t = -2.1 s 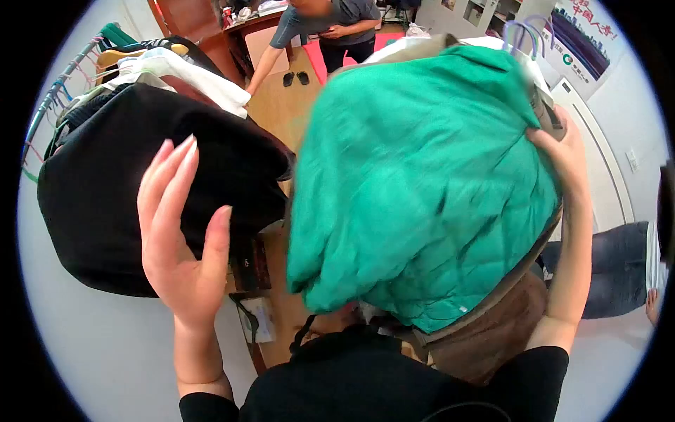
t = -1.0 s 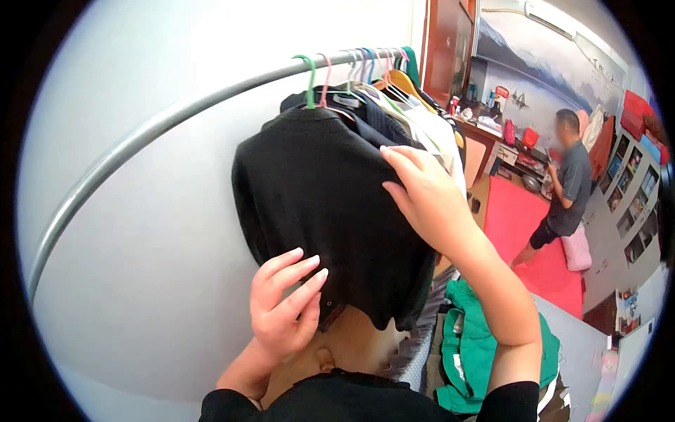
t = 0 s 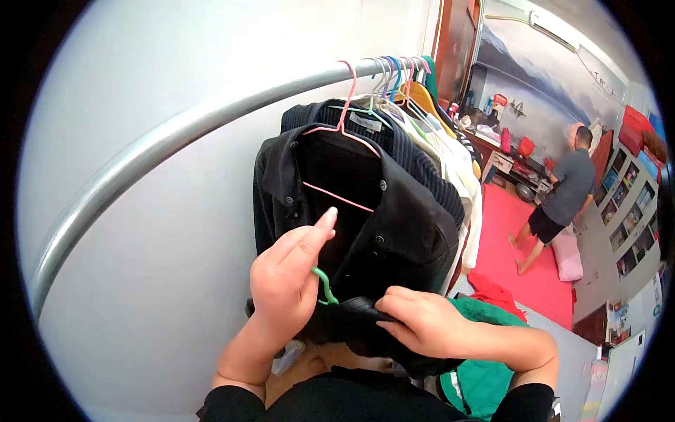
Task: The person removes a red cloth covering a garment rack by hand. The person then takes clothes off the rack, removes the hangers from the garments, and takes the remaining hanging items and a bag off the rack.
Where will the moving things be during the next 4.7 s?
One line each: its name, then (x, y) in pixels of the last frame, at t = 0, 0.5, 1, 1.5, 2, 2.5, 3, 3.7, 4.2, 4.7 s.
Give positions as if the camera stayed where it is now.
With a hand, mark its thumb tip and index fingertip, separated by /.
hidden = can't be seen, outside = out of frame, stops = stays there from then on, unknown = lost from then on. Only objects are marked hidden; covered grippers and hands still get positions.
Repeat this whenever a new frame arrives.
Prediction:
black sweater on green hanger: (364, 329) (370, 369) (356, 352) (358, 345) (362, 359) (354, 358) (353, 340) (355, 357) (358, 353) (361, 347)
black button shirt on pink hanger: (353, 222) (346, 224) (370, 208) (355, 304) (366, 324) (340, 322) (350, 298) (362, 328) (358, 318) (368, 305)
dark pinstriped shirt on hanger: (417, 164) (417, 164) (417, 164) (417, 164) (355, 191) (343, 267) (357, 265) (375, 312) (364, 300) (271, 238)
khaki trousers on hanger: (386, 202) (386, 202) (386, 202) (386, 202) (386, 202) (386, 202) (368, 179) (383, 305) (378, 298) (361, 287)
light grey shirt on purple hanger: hidden hidden hidden hidden hidden (432, 177) (432, 177) (432, 177) (372, 168) (362, 240)
left hand: (307, 257)/(334, 209) (321, 289)/(349, 251) (330, 250)/(347, 220) (319, 265)/(340, 216) (336, 276)/(354, 250) (319, 259)/(331, 235) (307, 246)/(328, 213) (336, 284)/(351, 262) (331, 271)/(347, 251) (343, 272)/(358, 251)
right hand: (383, 325)/(383, 310) (388, 172)/(398, 153) (436, 138)/(445, 118) (381, 315)/(382, 297) (394, 131)/(399, 114) (385, 328)/(379, 303) (407, 120)/(414, 114) (399, 290)/(391, 267) (427, 123)/(431, 115) (403, 288)/(401, 270)

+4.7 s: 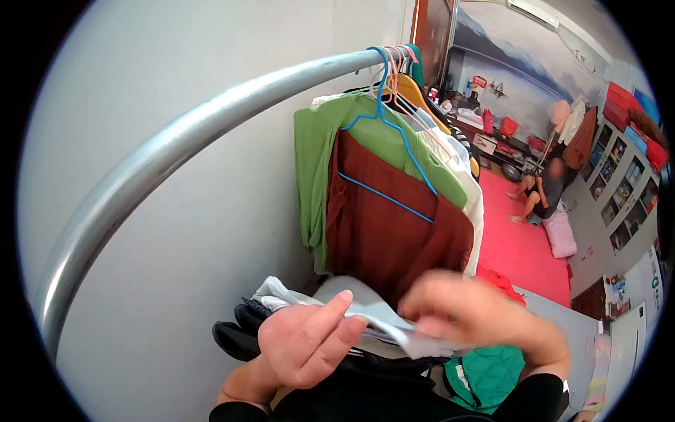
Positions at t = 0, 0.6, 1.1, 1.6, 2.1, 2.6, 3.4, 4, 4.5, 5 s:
black sweater on green hanger: (369, 378) (365, 371) (366, 370) (368, 372) (383, 385) (533, 377) (480, 356) (445, 312) stops
dark pinstriped shirt on hanger: (251, 313) (245, 309) (245, 301) hidden hidden hidden hidden hidden hidden hidden
khaki trousers on hanger: (369, 346) (378, 340) (378, 335) (385, 334) (450, 367) hidden hidden hidden hidden hidden
light grey shirt on purple hanger: (369, 311) (386, 317) (387, 313) (389, 309) (470, 347) hidden hidden hidden hidden hidden
maroon garment on blue hanger: (390, 222) (391, 220) (395, 226) (363, 234) (473, 338) hidden hidden hidden hidden hidden
olive green top on hanger: (353, 132) (353, 132) (353, 132) (353, 132) (353, 132) (353, 132) (353, 132) (353, 132) (354, 137) (357, 108)
left hand: (344, 326)/(361, 308) (331, 315)/(350, 291) (338, 311)/(357, 288) (326, 304)/(353, 299) (412, 331)/(432, 313) (585, 297)/(609, 279) (415, 303)/(426, 286) (377, 268)/(392, 250) (344, 224)/(353, 207) (329, 217)/(337, 194)
right hand: (415, 331)/(410, 309) (407, 128)/(419, 124) (411, 134)/(409, 115) (414, 285)/(393, 256) (415, 391)/(456, 334) (542, 380)/(565, 352) (515, 330)/(524, 320) (411, 167)/(411, 135) (412, 123)/(408, 107) (456, 110)/(452, 93)

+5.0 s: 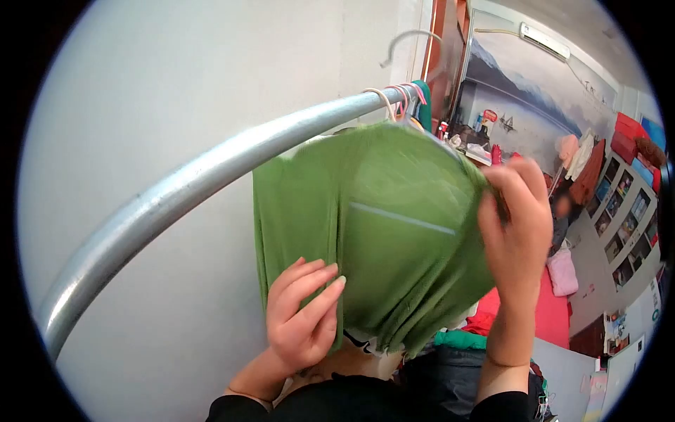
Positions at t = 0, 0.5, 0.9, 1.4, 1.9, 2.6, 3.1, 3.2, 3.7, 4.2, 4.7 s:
olive green top on hanger: (380, 232) (359, 355) (360, 386) (363, 378) (359, 369) (366, 375) (349, 365) (363, 372) (368, 371) (367, 347) (366, 352)
sage T-shirt on hanger: (477, 316) (477, 316) (365, 264) (357, 280) (386, 362) (401, 374) (367, 354) hidden hidden hidden hidden
cream top on pink hanger: hidden (356, 198) (356, 198) (356, 198) (356, 198) (357, 298) (371, 351) (389, 365) (390, 358) (387, 327) (390, 334)
white ribbed garment on mint hanger: (387, 234) (387, 234) (387, 234) (387, 234) (387, 234) (387, 234) (387, 234) (387, 234) (379, 233) (389, 286) (393, 290)
light blue shirt on pink hanger: (406, 169) (406, 169) (406, 169) (406, 169) (406, 169) (406, 169) (406, 169) (406, 169) (406, 169) (406, 169) (380, 211)
left hand: (331, 303)/(342, 282) (312, 310)/(339, 278) (289, 348)/(304, 322) (286, 313)/(295, 285) (323, 313)/(345, 268) (345, 306)/(344, 286) (325, 316)/(336, 284) (320, 320)/(334, 292) (322, 318)/(337, 296) (333, 260)/(348, 222) (340, 283)/(354, 251)
right hand: (489, 193)/(489, 174) (415, 344)/(399, 327) (407, 199)/(399, 177) (359, 221)/(351, 211) (431, 228)/(438, 185) (440, 355)/(415, 341) (416, 358)/(392, 349) (426, 271)/(418, 230) (428, 161)/(433, 156) (424, 318)/(419, 305) (442, 177)/(445, 171)

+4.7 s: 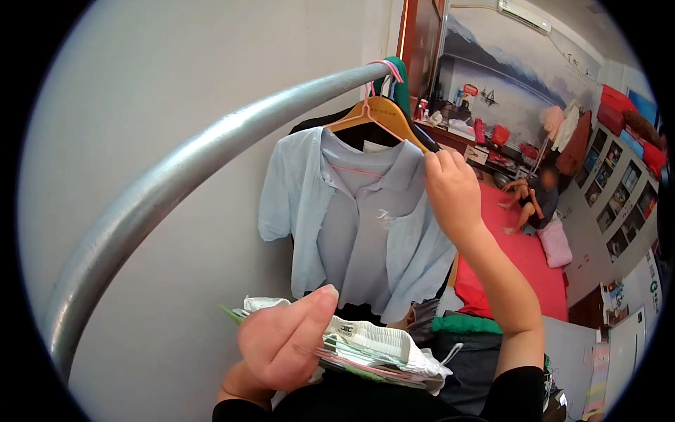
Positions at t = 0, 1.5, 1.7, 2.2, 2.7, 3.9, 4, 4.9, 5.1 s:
olive green top on hanger: (359, 373) (384, 375) (410, 369) (411, 350) (502, 367) (496, 328) stops
cream top on pink hanger: (380, 367) (399, 371) (414, 365) (403, 354) hidden hidden hidden hidden hidden
white ribbed garment on mint hanger: (374, 343) (398, 349) (417, 348) (411, 336) (480, 360) hidden hidden hidden hidden
light blue shirt on pink hanger: (359, 216) (371, 326) (379, 326) (366, 320) (361, 329) (432, 357) stops
black top on wooden hanger: (364, 135) (373, 235) (373, 233) (372, 283) (428, 334) (446, 381) (446, 381) hidden hidden
black and white patterned jacket on pink hanger: (459, 188) (459, 188) (459, 188) (459, 188) (459, 188) (459, 188) (459, 188) (381, 206) (377, 214)
left hand: (316, 320)/(326, 290) (335, 312)/(340, 296) (348, 305)/(356, 300) (350, 297)/(371, 280) (475, 298)/(492, 275) (435, 332)/(445, 310) (432, 331)/(443, 308) (342, 278)/(353, 265) (302, 239)/(307, 203)
right hand: (428, 169)/(431, 163) (422, 169)/(432, 162) (427, 165)/(436, 155) (450, 274)/(456, 258) (441, 392)/(474, 348) (532, 329)/(542, 319) (519, 297)/(529, 284) (408, 130)/(418, 122) (369, 160)/(379, 151)

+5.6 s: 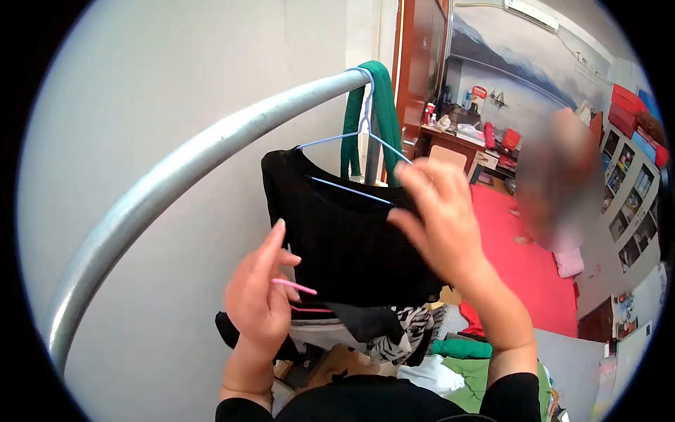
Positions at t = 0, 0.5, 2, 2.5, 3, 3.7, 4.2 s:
black and white patterned jacket on pink hanger: (343, 327) (342, 372) (535, 400) (548, 331) stops
black top on blue hanger: (353, 237) (374, 242) (534, 314) (502, 334) stops
orange striped bag with green straps: (378, 121) (378, 121) (378, 121) (378, 121) (378, 121) (411, 217) (519, 259)
left hand: (270, 272)/(279, 221) (295, 301)/(296, 261) (464, 295)/(477, 273) (363, 294)/(374, 271) (334, 264)/(341, 239) (349, 275)/(355, 259) (430, 268)/(437, 261)
right hand: (400, 211)/(405, 172) (457, 152)/(452, 152) unknown

